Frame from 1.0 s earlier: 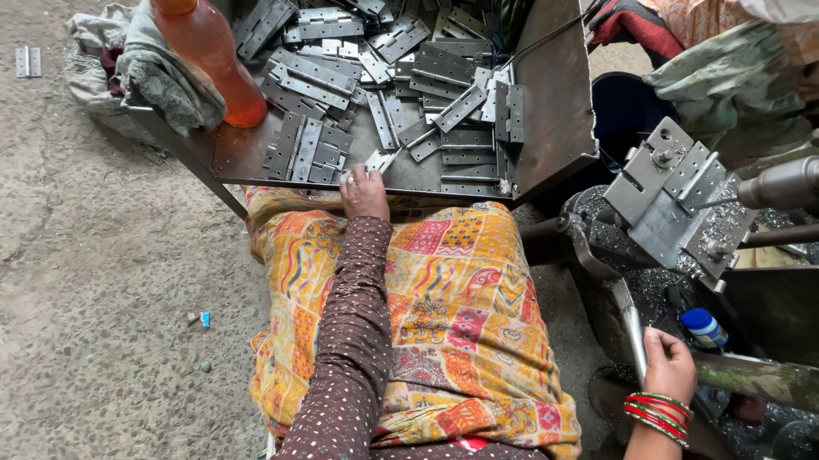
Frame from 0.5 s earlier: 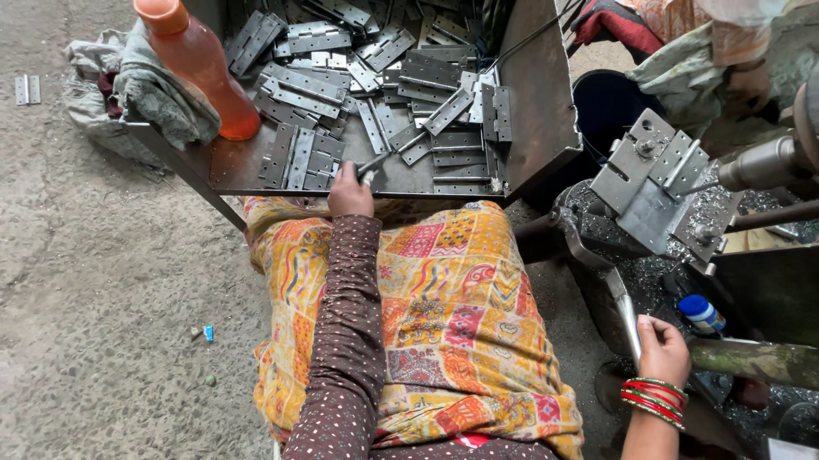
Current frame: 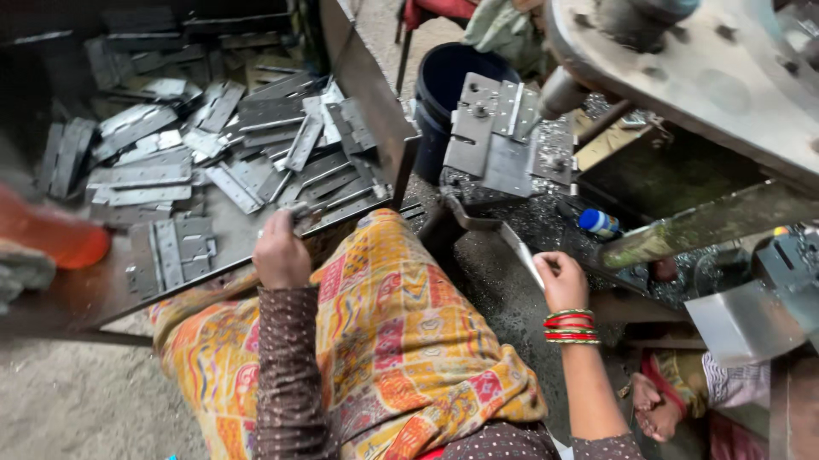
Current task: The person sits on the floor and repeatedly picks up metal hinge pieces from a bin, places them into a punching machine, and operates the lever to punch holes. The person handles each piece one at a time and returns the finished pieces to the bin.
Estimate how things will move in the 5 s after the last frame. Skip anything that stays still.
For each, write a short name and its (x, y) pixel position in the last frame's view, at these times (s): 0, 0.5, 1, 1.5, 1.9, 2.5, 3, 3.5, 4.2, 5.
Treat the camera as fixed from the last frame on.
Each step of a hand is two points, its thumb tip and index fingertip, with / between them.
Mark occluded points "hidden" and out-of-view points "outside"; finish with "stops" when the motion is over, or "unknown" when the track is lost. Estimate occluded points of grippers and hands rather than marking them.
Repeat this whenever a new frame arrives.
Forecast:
steel butt hinge: (302, 213) (509, 174) (509, 162) (520, 159) (507, 142) (511, 131) (513, 125) (509, 118) (531, 178) (511, 160)
metal machine lever: (523, 254) (519, 253) (519, 256) (492, 279) (502, 267) (501, 270) (500, 274) (488, 283) (520, 261) (521, 263)
left hand: (285, 227)/(288, 208) (517, 213)/(521, 199) (497, 189)/(495, 176) (505, 196)/(499, 187) (498, 177)/(493, 169) (498, 169)/(494, 165) (497, 163)/(499, 156) (494, 153)/(491, 153) (527, 182)/(522, 182) (503, 200)/(498, 184)
right hand: (538, 260)/(541, 259) (533, 267)/(537, 264) (528, 266)/(537, 263) (486, 293)/(499, 295) (501, 294)/(517, 299) (499, 298)/(516, 299) (497, 295)/(513, 300) (481, 297)/(493, 300) (532, 271)/(540, 266) (521, 275)/(535, 268)

